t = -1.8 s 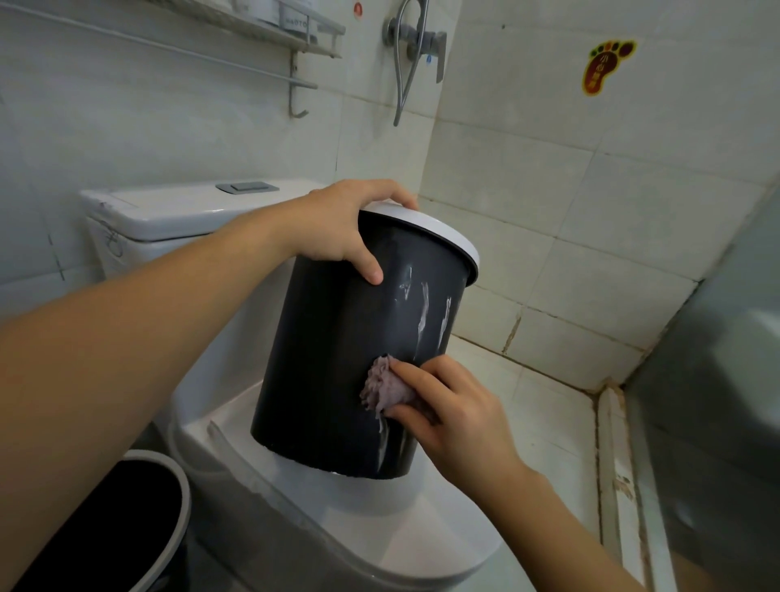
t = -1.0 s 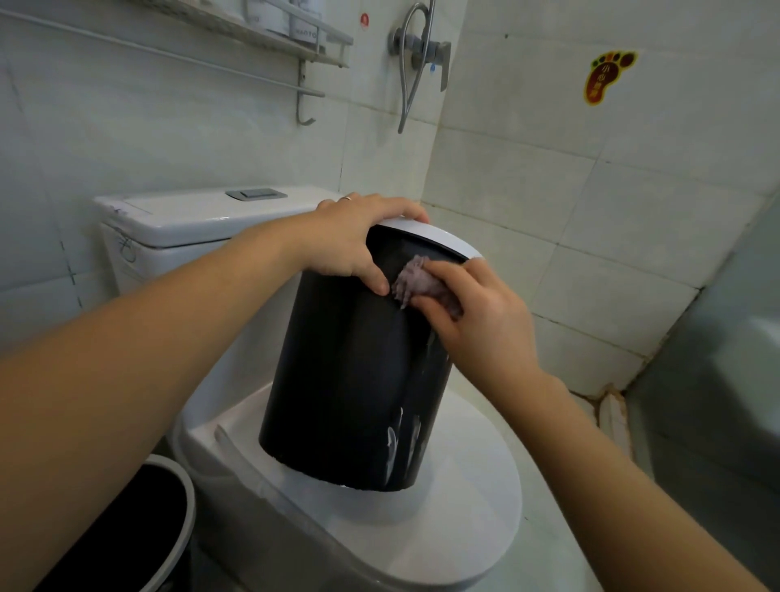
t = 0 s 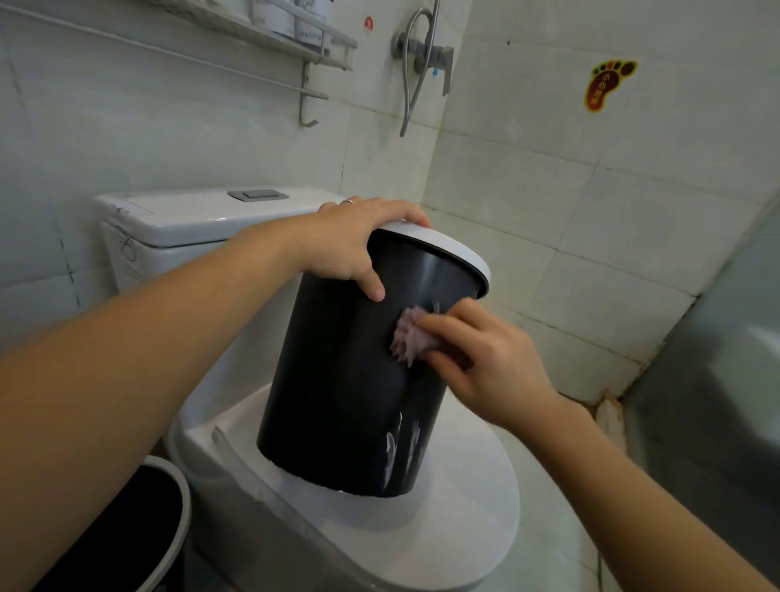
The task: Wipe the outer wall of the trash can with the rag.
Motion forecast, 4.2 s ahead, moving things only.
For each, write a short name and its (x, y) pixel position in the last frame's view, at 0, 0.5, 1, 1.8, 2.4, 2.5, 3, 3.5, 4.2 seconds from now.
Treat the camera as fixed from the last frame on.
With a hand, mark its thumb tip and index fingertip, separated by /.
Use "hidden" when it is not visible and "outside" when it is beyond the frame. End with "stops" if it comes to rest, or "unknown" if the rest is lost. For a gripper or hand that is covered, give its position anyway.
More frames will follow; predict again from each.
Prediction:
black trash can with white rim: (364, 360) (364, 356) (362, 342) (359, 345) (360, 344) (359, 343) (356, 341) (366, 344) (367, 348)
pinkish-purple rag: (414, 336) (411, 338) (397, 347) (374, 423) (373, 446) (385, 398) (376, 447) (377, 457) (391, 397)
left hand: (381, 294)/(429, 225) (393, 290)/(425, 221) (387, 283)/(405, 214) (384, 292)/(417, 212) (386, 291)/(417, 213) (385, 292)/(416, 213) (380, 289)/(411, 213) (378, 292)/(413, 215) (381, 294)/(416, 217)
right hand: (428, 344)/(420, 315) (424, 349)/(422, 321) (407, 357)/(406, 330) (388, 431)/(376, 401) (387, 450)/(374, 423) (401, 408)/(392, 376) (389, 456)/(381, 428) (391, 462)/(379, 439) (407, 410)/(404, 383)

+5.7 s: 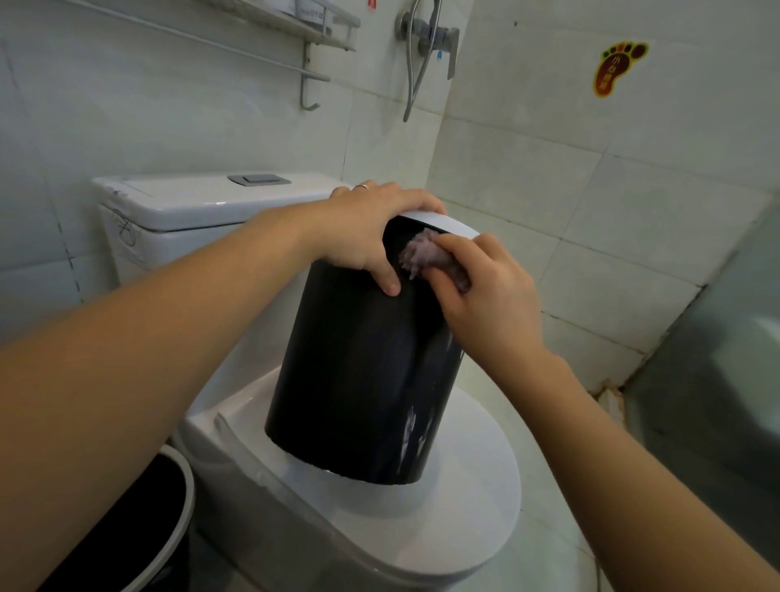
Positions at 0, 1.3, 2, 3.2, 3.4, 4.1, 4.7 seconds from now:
pinkish-purple rag: (425, 254) (428, 303) (414, 342) (401, 392) (408, 369) (395, 445) (402, 393)
left hand: (400, 288)/(444, 210) (396, 289)/(438, 209) (400, 289)/(442, 205) (393, 283)/(432, 197) (393, 283)/(432, 197) (387, 281)/(426, 197) (383, 285)/(423, 197)
right hand: (430, 267)/(433, 240) (437, 316)/(440, 288) (428, 353)/(420, 323) (416, 399)/(406, 370) (420, 381)/(416, 350) (409, 450)/(399, 425) (422, 399)/(408, 370)

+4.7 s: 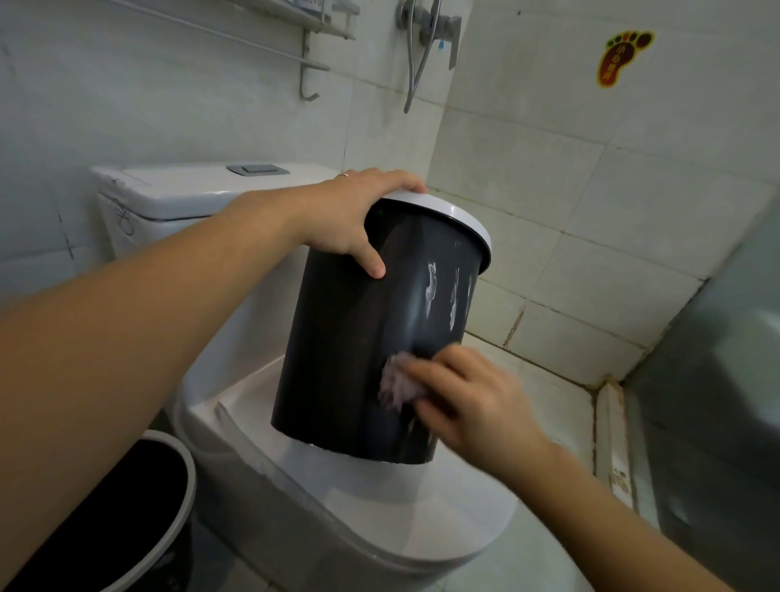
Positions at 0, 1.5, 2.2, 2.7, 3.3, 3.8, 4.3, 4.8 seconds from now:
black trash can with white rim: (375, 327) (376, 338) (374, 343) (374, 342) (384, 336) stops
pinkish-purple rag: (400, 381) (446, 267) (445, 271) (426, 298) (420, 301) (415, 344) (411, 375) (404, 407)
left hand: (381, 274)/(421, 186) (390, 283)/(434, 194) (414, 285)/(452, 193) (403, 280)/(460, 202) (402, 275)/(450, 196) (406, 273)/(452, 196) (412, 276)/(449, 191) (410, 277)/(443, 188)
right hand: (419, 388)/(406, 359) (451, 280)/(456, 255) (451, 284)/(457, 256) (437, 309)/(434, 280) (431, 313)/(429, 283) (431, 357)/(422, 326) (425, 387)/(417, 358) (419, 419)/(409, 387)

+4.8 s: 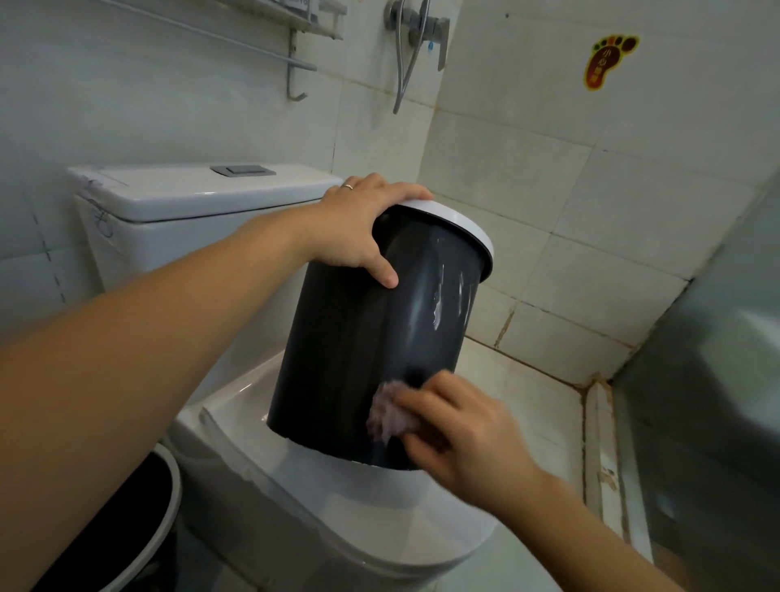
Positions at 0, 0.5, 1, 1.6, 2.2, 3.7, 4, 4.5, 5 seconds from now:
pinkish-purple rag: (390, 411) (385, 428) (383, 451) (386, 425) (386, 421) (427, 254) (446, 254) (425, 284) (429, 294)
left hand: (396, 280)/(429, 190) (395, 280)/(427, 191) (393, 279)/(423, 190) (406, 277)/(431, 195) (403, 272)/(423, 200) (393, 272)/(450, 206) (393, 270)/(448, 205) (399, 273)/(456, 209) (400, 273)/(458, 210)
right hand: (405, 423)/(395, 391) (399, 434)/(389, 407) (398, 454)/(388, 428) (398, 435)/(395, 405) (397, 431)/(394, 398) (435, 266)/(438, 242) (454, 259)/(453, 241) (442, 293)/(433, 264) (445, 303)/(437, 274)

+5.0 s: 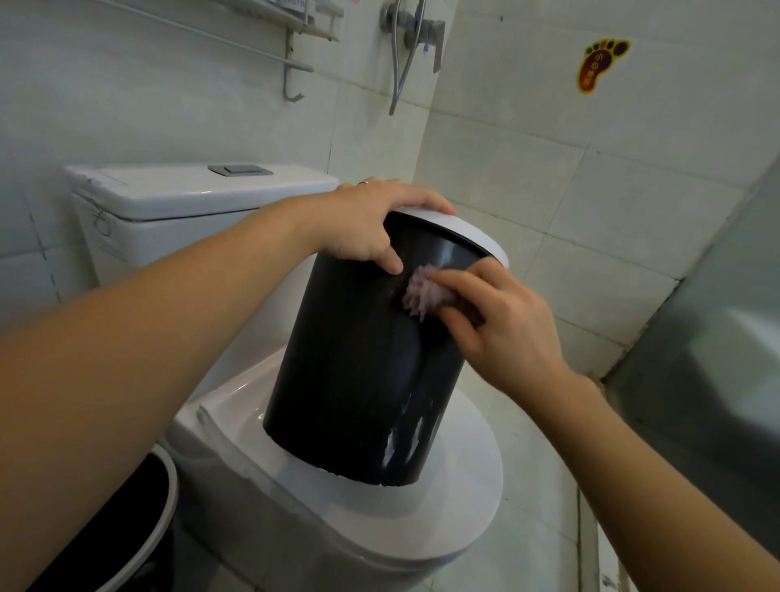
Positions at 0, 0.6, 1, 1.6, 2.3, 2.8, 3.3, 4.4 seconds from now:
black trash can with white rim: (373, 347) (372, 342) (372, 335) (369, 329) (369, 327) (370, 328) (368, 327) (377, 330)
pinkish-purple rag: (425, 292) (423, 310) (416, 341) (408, 359) (384, 439) (381, 425) (394, 433) (401, 427)
left hand: (397, 271)/(454, 209) (401, 276)/(447, 205) (401, 273)/(440, 202) (394, 269)/(432, 198) (390, 266)/(426, 197) (392, 265)/(427, 198) (389, 263)/(423, 198) (402, 271)/(433, 194)
right hand: (441, 300)/(433, 272) (434, 321)/(437, 296) (428, 350)/(426, 323) (421, 367)/(419, 341) (399, 440)/(389, 421) (395, 426)/(387, 406) (408, 434)/(402, 412) (411, 436)/(405, 408)

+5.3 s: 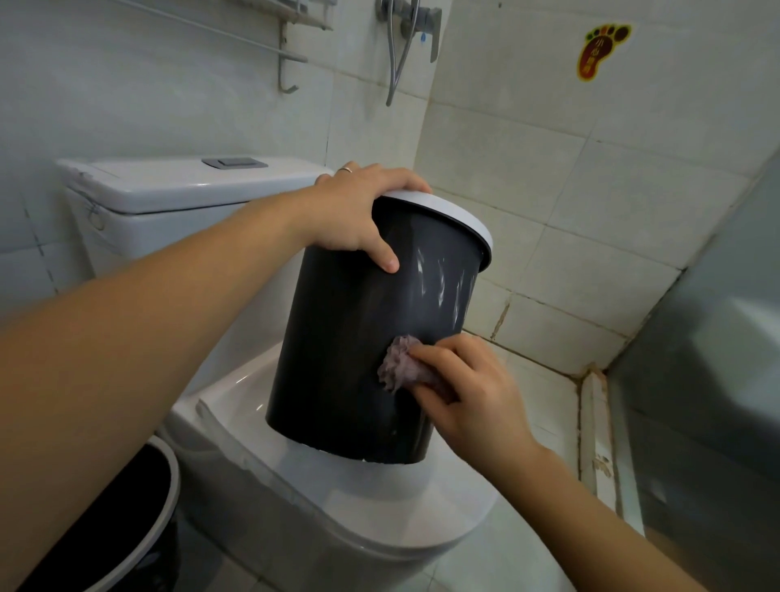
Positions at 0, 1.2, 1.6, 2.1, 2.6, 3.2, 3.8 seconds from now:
black trash can with white rim: (372, 327) (368, 337) (368, 339) (369, 339) (370, 340) (370, 341) (376, 343)
pinkish-purple rag: (403, 365) (424, 262) (429, 253) (448, 247) (445, 249) (450, 260) (452, 255)
left hand: (396, 265)/(428, 190) (396, 271)/(437, 193) (399, 272)/(445, 194) (395, 271)/(440, 194) (397, 272)/(443, 197) (395, 273)/(441, 203) (406, 274)/(459, 203)
right hand: (414, 374)/(417, 348) (426, 276)/(434, 250) (430, 265)/(438, 240) (449, 256)/(457, 236) (443, 259)/(455, 234) (460, 272)/(466, 245) (465, 261)/(469, 238)

